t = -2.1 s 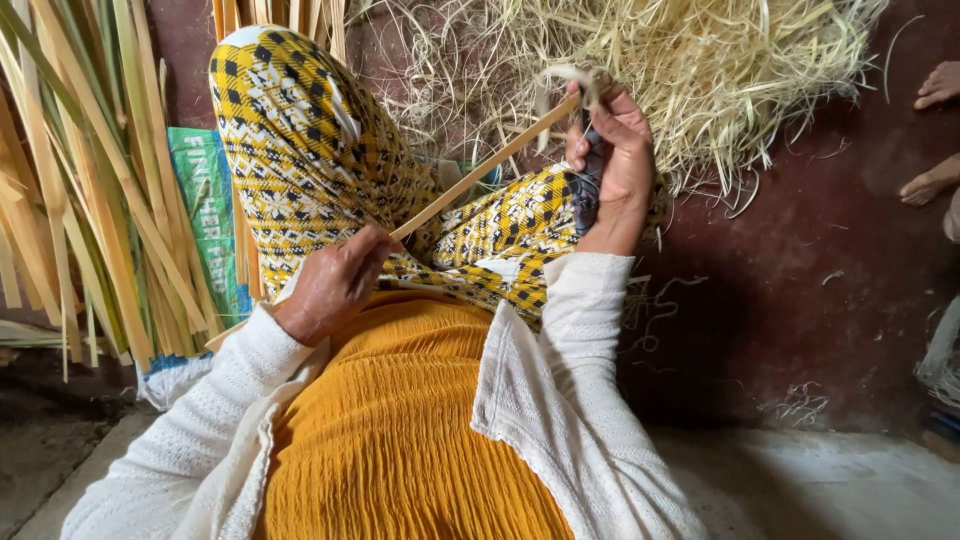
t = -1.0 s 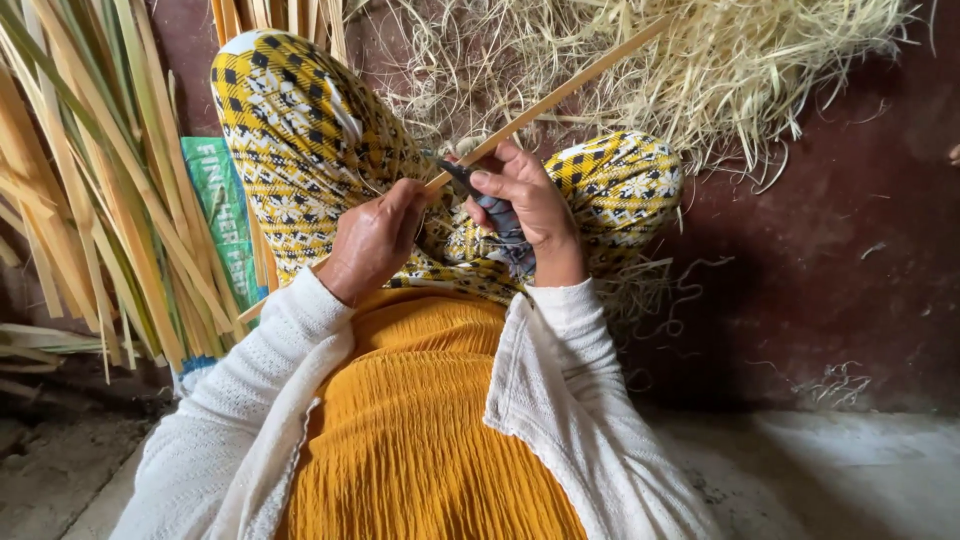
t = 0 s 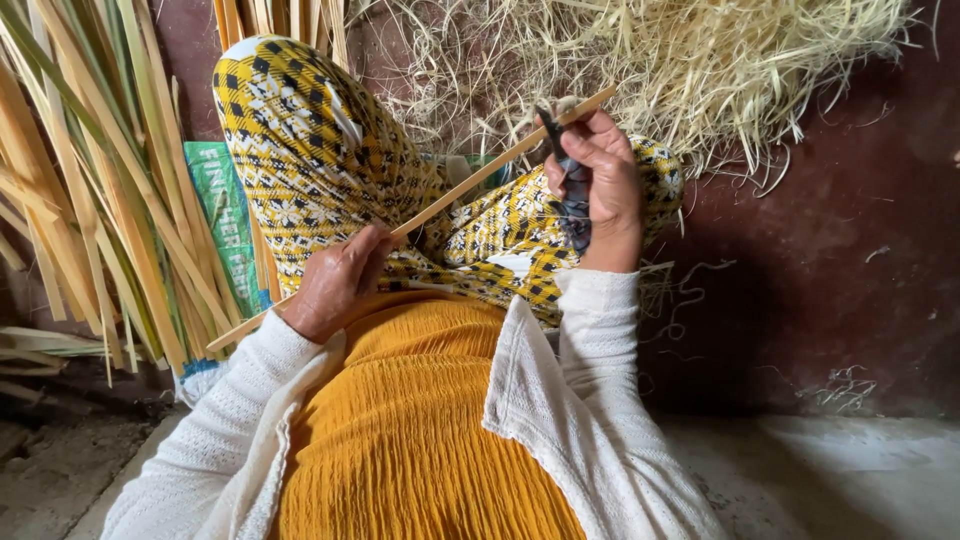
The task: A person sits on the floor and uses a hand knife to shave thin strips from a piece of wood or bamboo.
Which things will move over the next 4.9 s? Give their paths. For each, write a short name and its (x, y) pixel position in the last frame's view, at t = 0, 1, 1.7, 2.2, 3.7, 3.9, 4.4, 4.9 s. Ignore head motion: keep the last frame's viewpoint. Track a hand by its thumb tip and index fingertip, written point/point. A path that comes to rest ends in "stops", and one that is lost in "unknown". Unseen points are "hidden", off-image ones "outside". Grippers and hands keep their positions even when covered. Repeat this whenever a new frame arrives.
small knife with cloth-wrapped handle: (571, 177) (500, 227) (503, 224) (533, 201) (474, 237) (492, 224) (530, 184) (558, 167)
long flat bamboo strip: (414, 222) (464, 161) (480, 175) (469, 189) (453, 173) (456, 175) (452, 191) (447, 201)
left hand: (390, 250)/(393, 239) (434, 178)/(436, 219) (433, 200)/(441, 239) (413, 225)/(422, 260) (400, 214)/(401, 244) (399, 222)/(398, 251) (395, 237)/(400, 268) (388, 249)/(406, 272)
right hand: (563, 133)/(563, 118) (486, 189)/(481, 153) (482, 190)/(477, 181) (514, 163)/(511, 145) (446, 207)/(438, 188) (462, 191)/(453, 174) (511, 145)/(512, 126) (546, 128)/(545, 105)

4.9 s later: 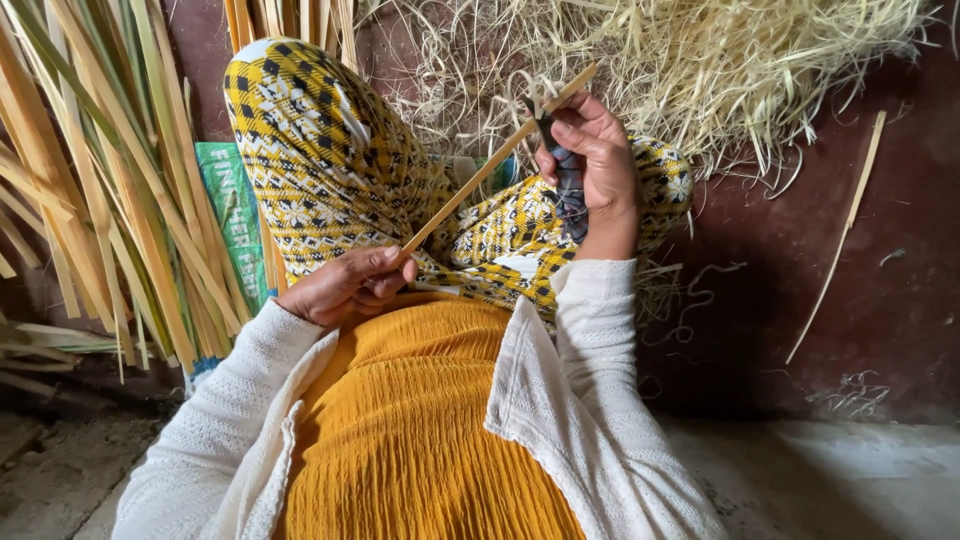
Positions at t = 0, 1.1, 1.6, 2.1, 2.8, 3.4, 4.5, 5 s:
small knife with cloth-wrapped handle: (566, 168) (540, 149) (534, 150) (520, 157) (494, 165) (477, 195) (532, 162) (711, 92)
long flat bamboo strip: (453, 202) (439, 197) (265, 190) (225, 130) (460, 119) (446, 129) (454, 156) (398, 192)
left hand: (393, 251)/(412, 273) (416, 231)/(425, 229) (285, 135)/(282, 110) (310, 19)/(309, 15) (445, 151)/(455, 165) (456, 161)/(458, 174) (444, 188)/(418, 230) (372, 235)/(354, 276)
right hand: (553, 128)/(552, 105) (520, 101)/(530, 86) (534, 91)/(528, 97) (509, 118)/(499, 95) (481, 119)/(461, 97) (461, 150)/(460, 112) (517, 109)/(513, 95) (740, 26)/outside

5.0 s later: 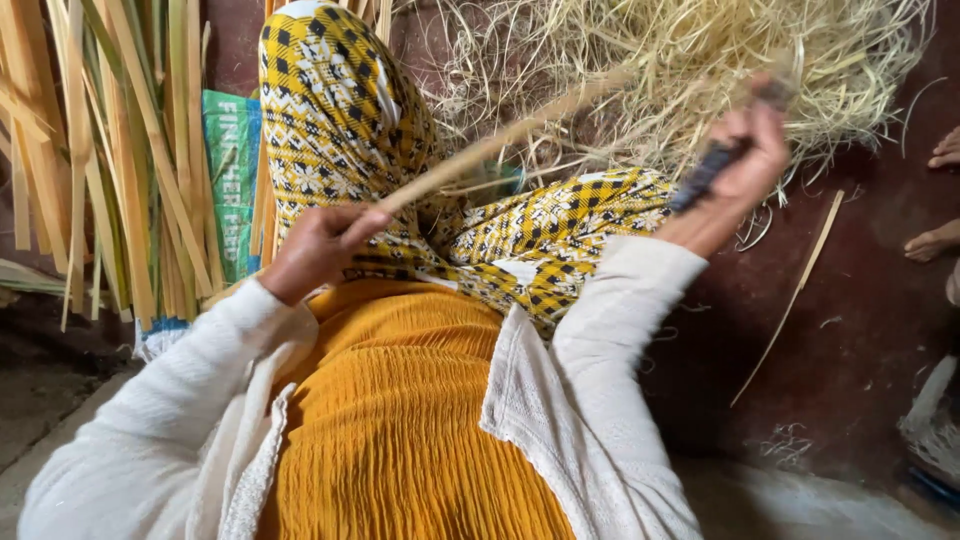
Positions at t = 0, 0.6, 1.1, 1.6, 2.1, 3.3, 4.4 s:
small knife with cloth-wrapped handle: (720, 154) (504, 221) (505, 222) (515, 219) (567, 191) (497, 218) (504, 217)
long flat bamboo strip: (420, 186) (492, 154) (496, 158) (506, 153) (472, 185) (488, 143) (488, 148)
left hand: (387, 222)/(358, 260) (484, 186)/(485, 181) (485, 179)/(476, 193) (487, 180)/(444, 212) (446, 207)/(406, 247) (472, 184)/(485, 147) (491, 172)/(464, 187)
right hand: (756, 103)/(775, 76) (493, 181)/(507, 126) (493, 179)/(493, 153) (505, 171)/(502, 158) (567, 142)/(565, 130) (486, 177)/(494, 130) (495, 173)/(497, 160)

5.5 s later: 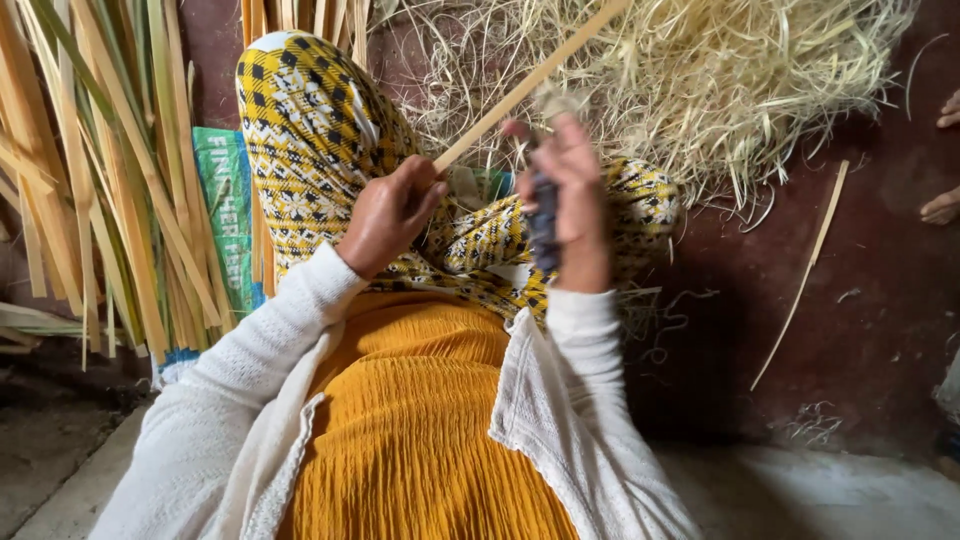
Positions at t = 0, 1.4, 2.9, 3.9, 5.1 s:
small knife with cloth-wrapped handle: (542, 202) (587, 194) (500, 215) (542, 203) (491, 210)
long flat bamboo strip: (453, 153) (489, 140) (486, 150) (468, 137) (478, 137)
left hand: (441, 186)/(434, 186) (442, 171)/(453, 163) (481, 173)/(447, 206) (441, 156)/(445, 160) (477, 163)/(459, 181)
right hand: (538, 148)/(545, 100) (585, 142)/(588, 108) (483, 169)/(480, 158) (534, 147)/(538, 110) (478, 166)/(480, 156)

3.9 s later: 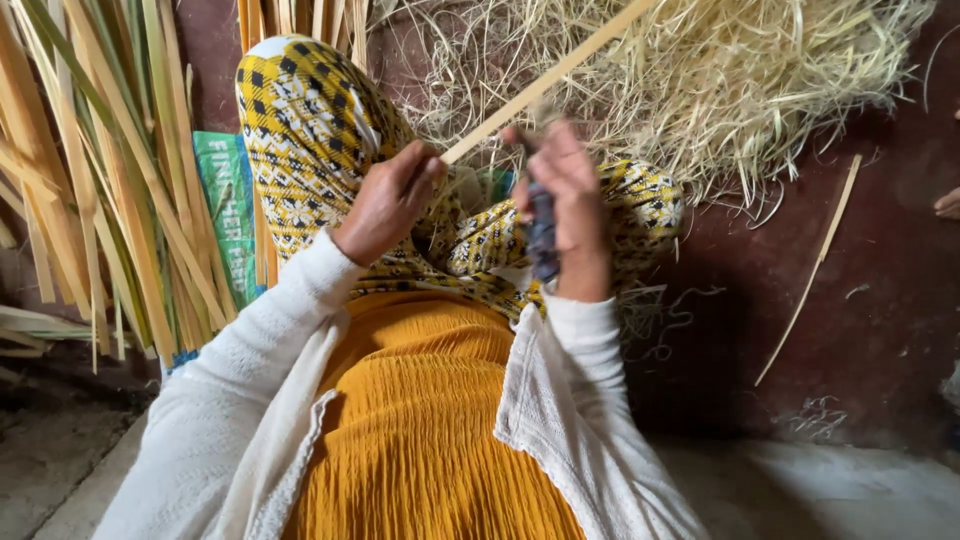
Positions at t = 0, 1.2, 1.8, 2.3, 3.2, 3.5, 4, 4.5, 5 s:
small knife with cloth-wrapped handle: (540, 210) (490, 218) (537, 192) (717, 130) (509, 214) (546, 191) (596, 162) (550, 219) (510, 224)
long flat bamboo strip: (465, 145) (475, 146) (483, 155) (425, 181) (500, 142) (502, 152) (452, 207) (456, 168) (486, 169)
left hand: (439, 166)/(443, 169) (474, 172)/(458, 190) (457, 193)/(452, 198) (395, 217)/(404, 224) (473, 173)/(465, 200) (462, 190)/(460, 221) (422, 239)/(418, 266) (428, 199)/(434, 213) (450, 194)/(449, 217)
right hand: (531, 155)/(534, 118) (476, 175)/(478, 164) (531, 137)/(534, 132) (741, 72)/(759, 29) (493, 169)/(489, 153) (540, 140)/(538, 124) (602, 103)/(593, 80) (538, 167)/(529, 136) (492, 186)/(488, 172)

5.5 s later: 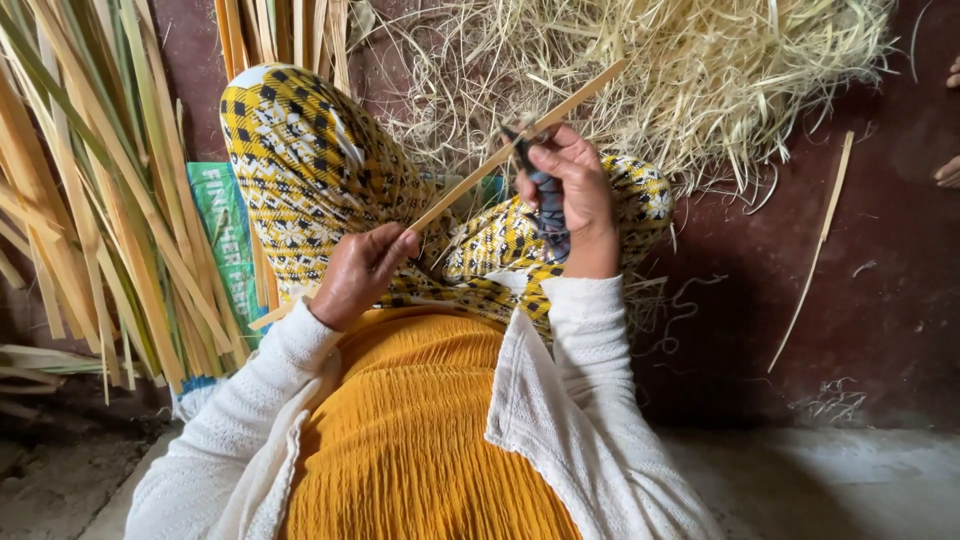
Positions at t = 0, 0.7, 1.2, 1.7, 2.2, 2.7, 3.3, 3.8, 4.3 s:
small knife with cloth-wrapped handle: (546, 191) (510, 210) (522, 198) (669, 137) (481, 246) (509, 228) (565, 189) (561, 215) (508, 228)
long flat bamboo strip: (439, 207) (429, 180) (447, 190) (392, 225) (468, 178) (480, 185) (455, 211) (440, 192) (471, 188)
left hand: (411, 235)/(411, 258) (413, 205)/(418, 208) (416, 225)/(426, 228) (363, 261)/(379, 258) (429, 202)/(452, 235) (424, 218)/(447, 246) (398, 251)/(419, 273) (392, 230)/(418, 252) (408, 231)/(433, 251)
right hand: (533, 146)/(530, 134) (491, 162)/(483, 132) (503, 158)/(507, 148) (674, 86)/(682, 60) (460, 209)/(457, 194) (488, 195)/(487, 180) (550, 146)/(550, 132) (550, 161)/(545, 131) (486, 193)/(488, 183)

